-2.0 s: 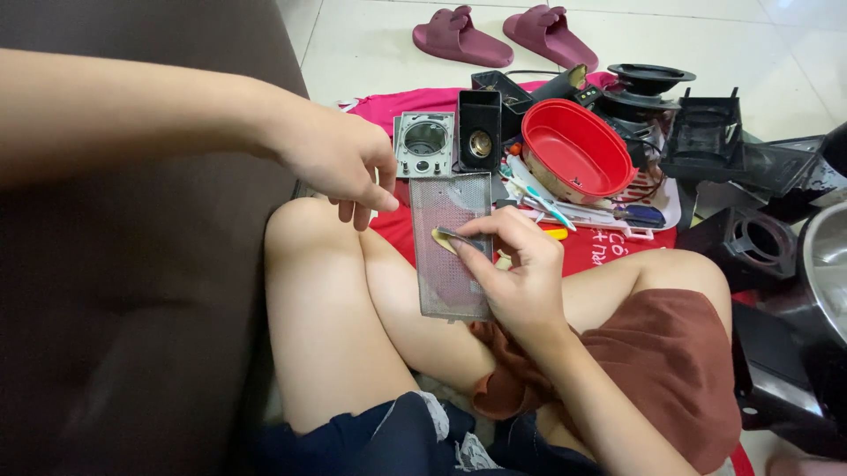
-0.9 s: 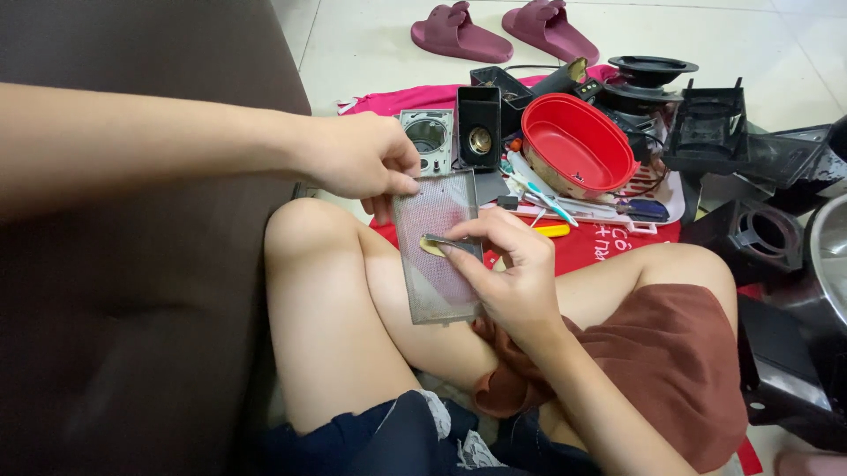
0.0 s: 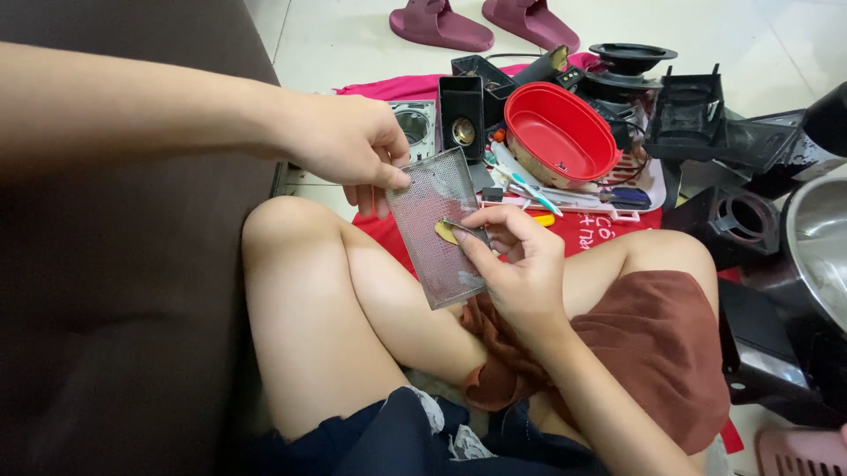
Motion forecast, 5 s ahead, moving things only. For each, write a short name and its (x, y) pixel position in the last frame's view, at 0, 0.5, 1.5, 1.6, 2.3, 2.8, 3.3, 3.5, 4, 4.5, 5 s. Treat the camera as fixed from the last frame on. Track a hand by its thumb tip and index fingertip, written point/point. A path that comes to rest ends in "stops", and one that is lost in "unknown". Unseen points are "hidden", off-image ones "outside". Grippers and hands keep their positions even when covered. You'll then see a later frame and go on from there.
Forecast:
rectangular metal mesh speaker grille: (438, 229) (449, 241) (444, 231) (441, 229) (403, 225) (399, 227) (396, 232) (394, 230) (393, 219) (398, 225) (401, 224)
small folded piece of yellow sandpaper: (450, 231) (444, 246) (443, 247) (438, 244) (407, 241) (402, 242) (399, 245) (395, 245) (394, 234) (400, 236) (408, 233)
left hand: (394, 178)/(387, 198) (408, 194)/(397, 212) (406, 184)/(397, 202) (391, 184)/(385, 203) (338, 186)/(328, 210) (331, 185)/(324, 209) (326, 195)/(314, 211) (321, 196)/(305, 212) (321, 185)/(300, 202) (382, 182)/(364, 176) (380, 182)/(376, 174)
right hand: (454, 233)/(459, 221) (451, 252)/(449, 239) (450, 249)/(443, 235) (448, 248)/(441, 233) (417, 244)/(411, 227) (413, 246)/(408, 228) (408, 250)/(404, 232) (411, 249)/(401, 234) (411, 237)/(401, 223) (414, 240)/(408, 221) (412, 234)/(431, 196)

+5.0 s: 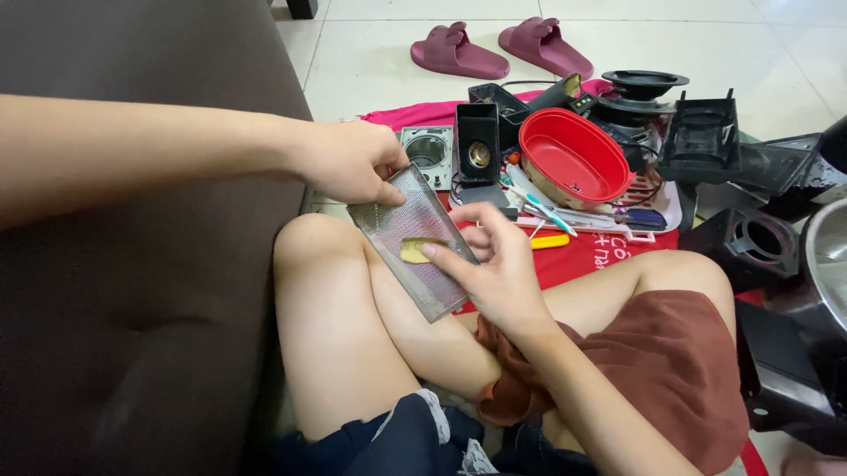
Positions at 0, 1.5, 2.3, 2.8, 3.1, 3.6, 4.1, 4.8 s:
rectangular metal mesh speaker grille: (416, 242) (425, 242) (486, 243) (469, 247) (465, 264) (476, 262) (482, 266) (465, 253)
small folded piece of yellow sandpaper: (422, 250) (431, 248) (482, 233) (463, 235) (443, 250) (463, 260) (471, 241) (482, 238)
left hand: (396, 202)/(392, 194) (380, 201)/(383, 212) (428, 189)/(418, 202) (439, 207)/(428, 215) (426, 235)/(411, 244) (399, 205)/(383, 221) (464, 225)/(444, 237) (451, 215)/(432, 219)
right hand: (426, 251)/(444, 214) (426, 252)/(437, 230) (490, 240)/(497, 236) (467, 239)/(480, 239) (451, 251)/(471, 250) (467, 265)/(482, 251) (475, 248)/(489, 257) (481, 245)/(490, 225)

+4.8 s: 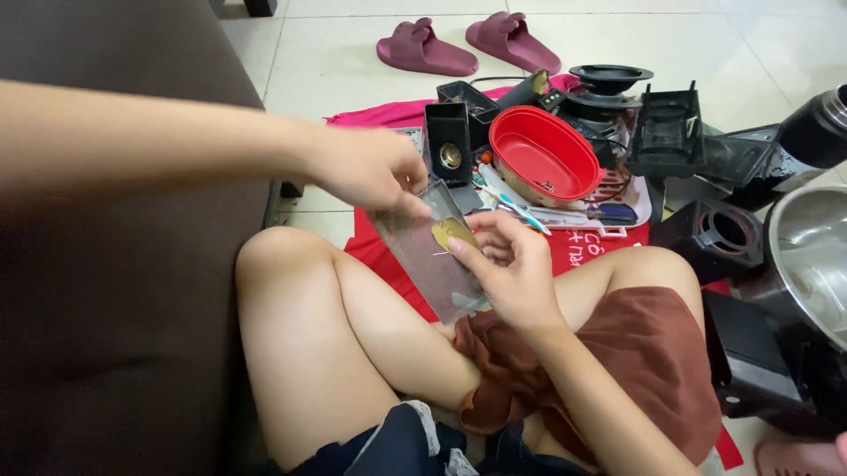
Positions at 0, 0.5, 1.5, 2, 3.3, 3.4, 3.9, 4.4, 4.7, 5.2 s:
rectangular metal mesh speaker grille: (435, 251) (413, 252) (443, 256) (437, 260) (441, 259) (440, 259) (439, 259) (425, 263) (416, 253) (464, 230)
small folded piece of yellow sandpaper: (453, 235) (429, 226) (451, 259) (445, 268) (427, 252) (431, 244) (427, 250) (428, 271) (429, 266) (486, 236)
left hand: (418, 214)/(400, 218) (380, 208)/(365, 215) (399, 220)/(388, 237) (397, 219)/(388, 235) (407, 220)/(398, 238) (411, 223)/(401, 239) (410, 224)/(400, 239) (403, 219)/(390, 229) (384, 204)/(371, 221) (434, 200)/(424, 209)
right hand: (451, 242)/(459, 222) (433, 233)/(436, 223) (442, 262)/(452, 205) (442, 266)/(449, 259) (425, 249)/(435, 245) (433, 240)/(441, 237) (427, 246)/(435, 244) (428, 271)/(436, 265) (431, 265)/(437, 263) (488, 232)/(500, 234)

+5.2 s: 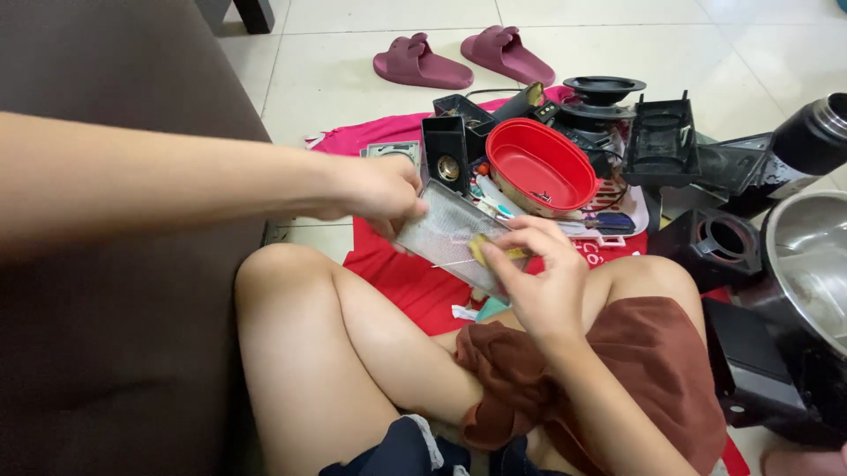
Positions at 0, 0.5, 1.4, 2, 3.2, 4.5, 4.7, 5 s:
rectangular metal mesh speaker grille: (461, 242) (471, 237) (456, 238) (481, 248) (472, 259) (463, 250) (465, 269) (464, 244)
small folded piece of yellow sandpaper: (482, 249) (512, 246) (512, 238) (509, 247) (476, 245) (463, 273) (473, 260) (468, 268)
left hand: (429, 213)/(420, 222) (428, 217)/(423, 216) (399, 214)/(389, 224) (427, 236)/(416, 239) (428, 236)/(418, 241) (421, 223)/(412, 224) (426, 241)/(419, 242) (431, 224)/(420, 223)
right hand: (484, 244)/(496, 246) (511, 245)/(522, 245) (515, 233)/(521, 235) (516, 243)/(520, 244) (475, 246)/(486, 237) (463, 273)/(475, 268) (472, 260)/(484, 256) (470, 267)/(481, 262)

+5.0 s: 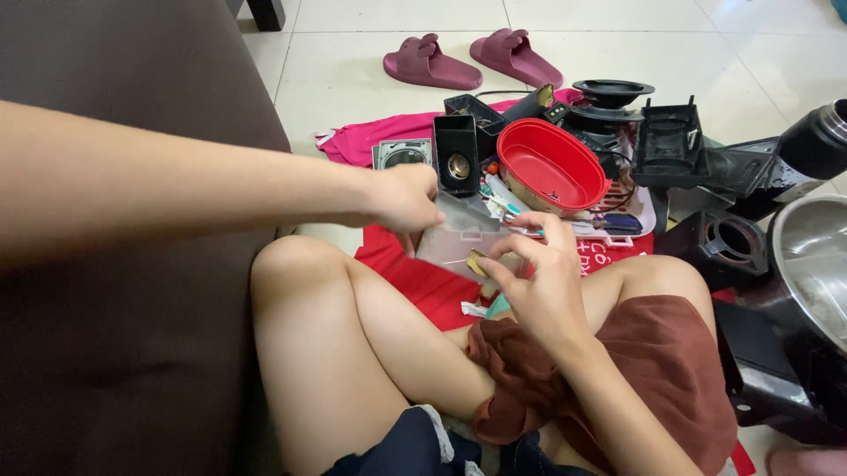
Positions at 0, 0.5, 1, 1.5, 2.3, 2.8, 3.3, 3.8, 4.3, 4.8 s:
rectangular metal mesh speaker grille: (474, 239) (470, 250) (466, 273) (463, 277) (470, 250) (468, 277) (465, 270) (471, 251) (475, 247) (479, 238)
small folded piece of yellow sandpaper: (478, 263) (455, 275) (465, 271) (471, 272) (461, 271) (458, 261) (472, 259) (449, 267) (463, 260) (468, 254)
left hand: (443, 218)/(431, 218) (444, 232)/(429, 230) (443, 243)/(427, 242) (440, 251)/(426, 249) (443, 231)/(430, 230) (449, 246)/(435, 244) (440, 242)/(429, 240) (451, 233)/(436, 233) (448, 230)/(436, 228) (446, 217)/(437, 217)
right hand: (480, 262)/(491, 257) (455, 272)/(468, 270) (466, 271)/(479, 266) (471, 269)/(482, 265) (463, 269)/(474, 264) (459, 260)/(470, 255) (475, 259)/(486, 254) (451, 264)/(464, 259) (467, 258)/(476, 256) (471, 254)/(484, 251)

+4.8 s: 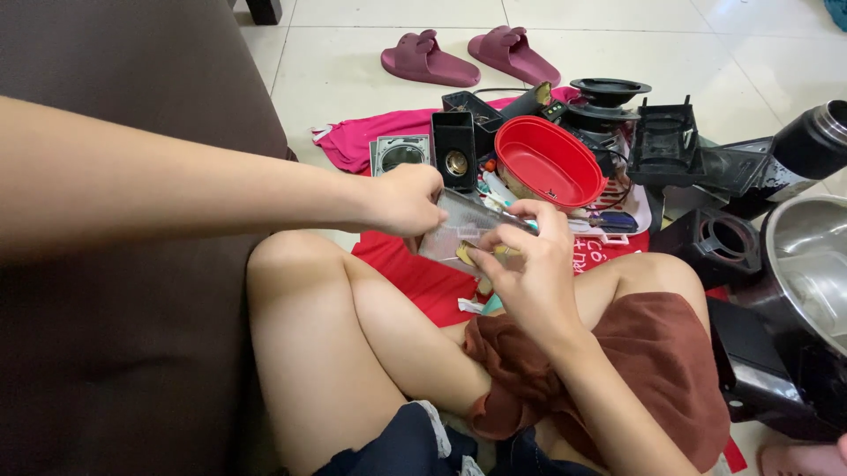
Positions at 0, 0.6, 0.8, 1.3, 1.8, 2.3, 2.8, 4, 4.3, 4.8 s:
rectangular metal mesh speaker grille: (476, 237) (477, 242) (478, 251) (480, 236) (477, 270) (488, 275) (490, 270) (460, 264) stops
small folded piece of yellow sandpaper: (466, 253) (475, 239) (478, 230) (465, 247) (468, 262) (484, 256) (485, 252) (486, 258) (477, 258) (479, 251)
left hand: (444, 215)/(435, 216) (443, 213)/(436, 219) (448, 229)/(438, 230) (448, 218)/(433, 222) (457, 225)/(442, 240) (439, 248)/(508, 225) (463, 257)/(483, 254) (442, 252)/(443, 247) (444, 252)/(449, 246) (446, 249)/(451, 241)
right hand: (469, 253)/(482, 249) (480, 238)/(492, 234) (483, 227)/(495, 226) (469, 246)/(481, 242) (469, 268)/(477, 260) (475, 256)/(486, 259) (482, 251)/(488, 258) (480, 249)/(489, 265) (470, 255)/(486, 264) (473, 251)/(486, 261)

